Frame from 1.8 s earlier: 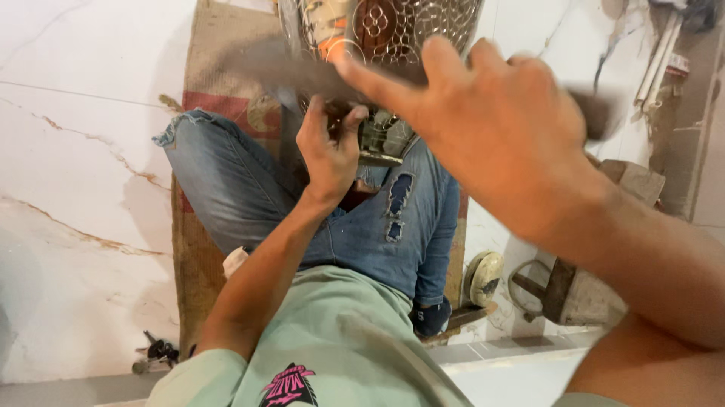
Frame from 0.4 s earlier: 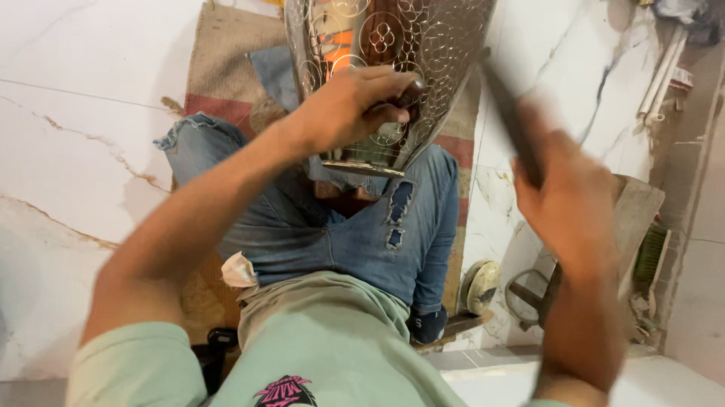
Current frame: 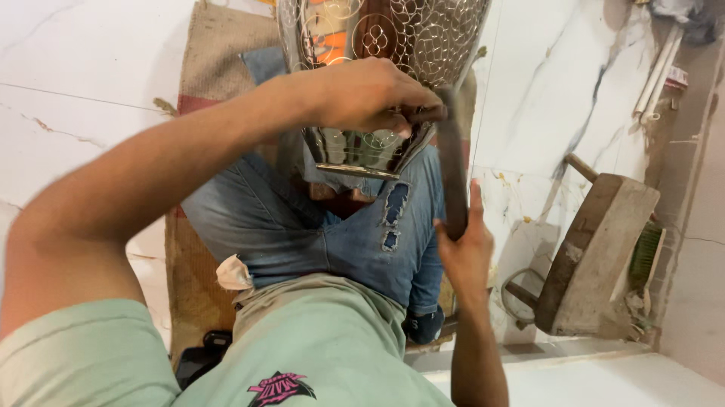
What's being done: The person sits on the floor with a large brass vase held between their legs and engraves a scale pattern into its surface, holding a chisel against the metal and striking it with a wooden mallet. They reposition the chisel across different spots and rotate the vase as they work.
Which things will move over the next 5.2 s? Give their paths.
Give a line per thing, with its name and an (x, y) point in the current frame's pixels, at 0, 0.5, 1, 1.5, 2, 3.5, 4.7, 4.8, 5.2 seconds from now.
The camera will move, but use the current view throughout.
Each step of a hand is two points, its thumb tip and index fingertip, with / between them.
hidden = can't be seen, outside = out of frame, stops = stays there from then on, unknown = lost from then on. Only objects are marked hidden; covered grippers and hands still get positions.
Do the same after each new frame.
small metal chisel: (425, 113) (421, 127) (365, 90) (339, 94) (340, 93) (431, 140) (350, 86) (345, 92) (351, 87)
flat dark wooden mallet stick: (453, 170) (535, 190) (510, 79) (470, 70) (441, 53) (474, 174) (472, 82) (480, 75) (467, 49)
left hand: (409, 136)/(439, 106) (402, 144)/(435, 121) (379, 112)/(374, 72) (364, 95)/(338, 70) (367, 94)/(348, 76) (402, 153)/(433, 139) (373, 91)/(354, 68) (372, 94)/(351, 72) (374, 94)/(361, 75)
right hand: (442, 220)/(488, 184) (449, 208)/(485, 187) (518, 140)/(514, 65) (524, 120)/(478, 39) (502, 73)/(420, 11) (450, 206)/(479, 187) (515, 143)/(503, 69) (532, 126)/(494, 56) (471, 78)/outside

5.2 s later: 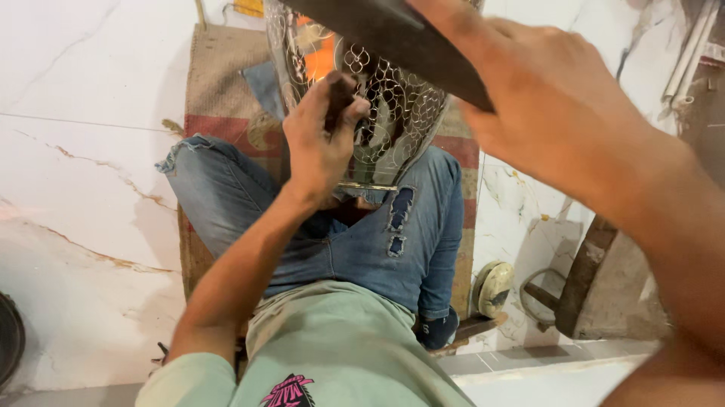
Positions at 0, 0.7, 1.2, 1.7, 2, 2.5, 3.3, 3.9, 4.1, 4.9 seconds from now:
small metal chisel: (339, 97) (426, 142) (420, 118) (406, 106) (303, 68) (200, 177) (408, 108) (397, 105) (382, 102) (322, 132)
flat dark wooden mallet stick: (436, 59) (555, 191) (455, 162) (460, 115) (467, 96) (431, 200) (429, 160) (505, 99) (572, 96) (527, 122)
left hand: (363, 102)/(349, 85) (408, 153)/(428, 138) (405, 141)/(431, 115) (397, 129)/(418, 97) (316, 79)/(318, 37) (223, 159)/(203, 147) (397, 132)/(422, 98) (394, 131)/(410, 94) (387, 128)/(390, 92) (348, 128)/(324, 116)
right hand: (446, 86)/outside (461, 205)/(518, 187) (433, 214)/(477, 180) (471, 169)/(509, 125) (482, 164)/(509, 103) (384, 231)/(416, 205) (417, 205)/(453, 162) (492, 155)/(529, 99) (500, 146)/(582, 88) (498, 142)/(456, 87)

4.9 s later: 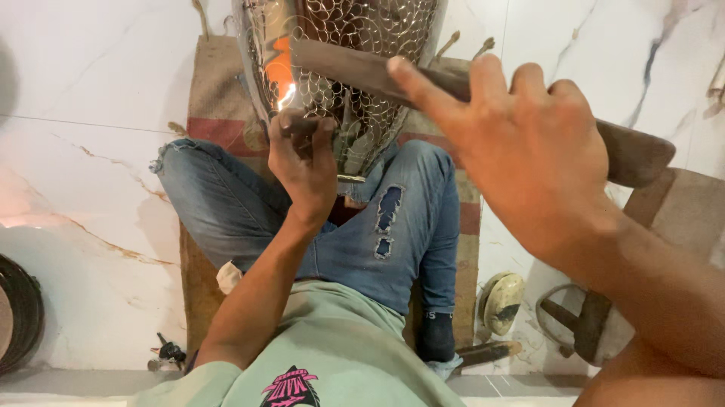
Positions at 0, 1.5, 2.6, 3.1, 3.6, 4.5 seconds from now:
small metal chisel: (301, 128) (427, 138) (347, 140) (352, 146) (408, 124) (421, 121)
flat dark wooden mallet stick: (476, 102) (477, 162) (491, 122) (496, 144) (457, 130) (477, 122)
left hand: (327, 124)/(303, 113) (408, 151)/(436, 131) (370, 141)/(348, 128) (373, 134)/(360, 122) (406, 144)/(418, 116) (411, 138)/(431, 111)
right hand: (456, 126)/(395, 68) (458, 194)/(506, 172) (483, 145)/(438, 91) (464, 136)/(400, 99) (490, 172)/(491, 126) (460, 176)/(498, 134)

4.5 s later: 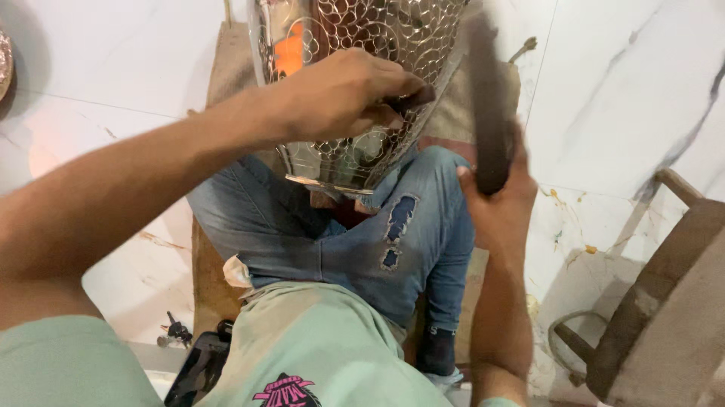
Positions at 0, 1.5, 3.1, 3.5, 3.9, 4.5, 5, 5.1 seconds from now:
small metal chisel: (410, 99) (367, 89) (323, 96) (396, 95) (421, 157) (430, 164) (384, 54) (333, 87)
flat dark wooden mallet stick: (488, 107) (482, 84) (434, 53) (580, 110) (527, 242) (469, 208) (525, 155) (469, 147)
left hand: (397, 121)/(423, 88) (373, 114)/(370, 83) (349, 105)/(335, 84) (390, 123)/(407, 90) (390, 165)/(417, 154) (399, 166)/(432, 161) (394, 102)/(397, 65) (367, 105)/(349, 68)
right hand: (462, 173)/(514, 125) (503, 128)/(499, 56) (517, 97)/outside (501, 160)/(542, 90) (432, 227)/(464, 223) (422, 227)/(470, 211) (457, 211)/(502, 181) (463, 199)/(513, 148)

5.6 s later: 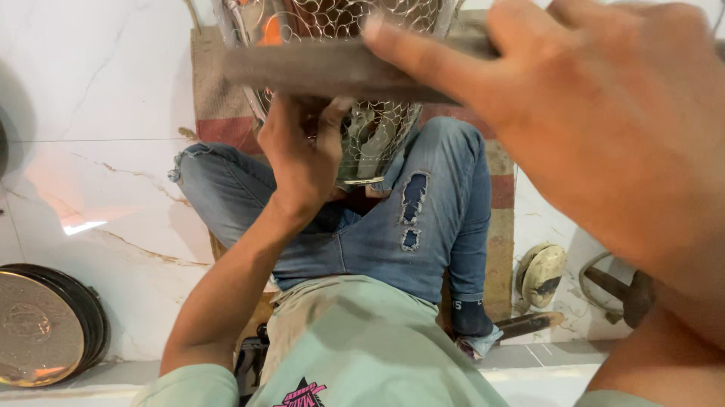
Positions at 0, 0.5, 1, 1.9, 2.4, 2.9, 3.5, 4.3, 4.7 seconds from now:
small metal chisel: (310, 113) (382, 72) (419, 127) (315, 71) (402, 78) (414, 151) (425, 117) (380, 51) (350, 40)
flat dark wooden mallet stick: (476, 70) (507, 79) (533, 182) (437, 3) (474, 77) (490, 204) (465, 163) (464, 85) (599, 11)
left hand: (343, 99)/(317, 85) (380, 98)/(390, 60) (396, 135)/(423, 120) (347, 78)/(319, 45) (387, 106)/(412, 59) (385, 150)/(419, 148) (396, 133)/(427, 117) (383, 86)/(396, 42) (367, 75)/(358, 21)
right hand: (466, 110)/(410, 17) (506, 116)/(524, 25) (437, 199)/(490, 178) (492, 68)/outside (492, 124)/(533, 74) (421, 198)/(475, 186) (425, 189)/(456, 172) (459, 149)/(505, 85) (502, 85)/outside

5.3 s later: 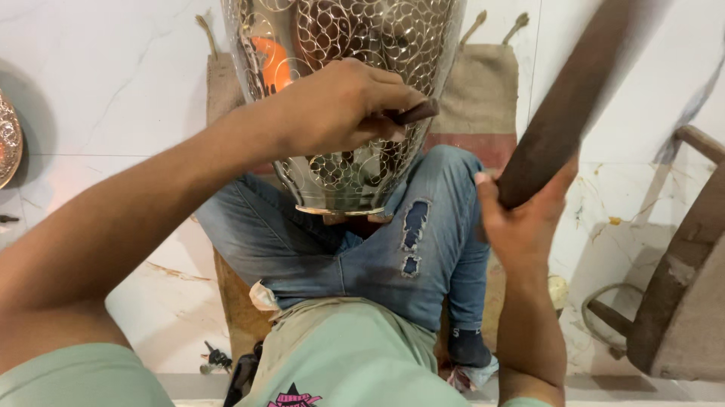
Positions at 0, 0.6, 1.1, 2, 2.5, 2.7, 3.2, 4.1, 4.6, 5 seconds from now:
small metal chisel: (412, 113) (364, 138) (369, 131) (331, 146) (370, 139) (399, 152) (409, 128) (361, 138) (356, 137) (391, 130)
flat dark wooden mallet stick: (561, 113) (462, 169) (506, 143) (430, 178) (517, 170) (465, 177) (470, 190) (464, 176) (460, 178) (487, 168)
left hand: (397, 135)/(418, 107) (374, 163)/(376, 117) (375, 154)/(376, 117) (357, 152)/(343, 132) (377, 158)/(382, 128) (390, 173)/(414, 146) (399, 161)/(411, 139) (367, 157)/(359, 129) (373, 153)/(362, 126) (385, 159)/(402, 128)
right hand: (479, 178)/(519, 140) (439, 214)/(477, 177) (473, 170)/(501, 108) (471, 195)/(466, 168) (484, 190)/(516, 159) (465, 214)/(501, 181) (423, 231)/(478, 198) (495, 195)/(476, 145) (480, 201)/(496, 169) (462, 220)/(514, 182)

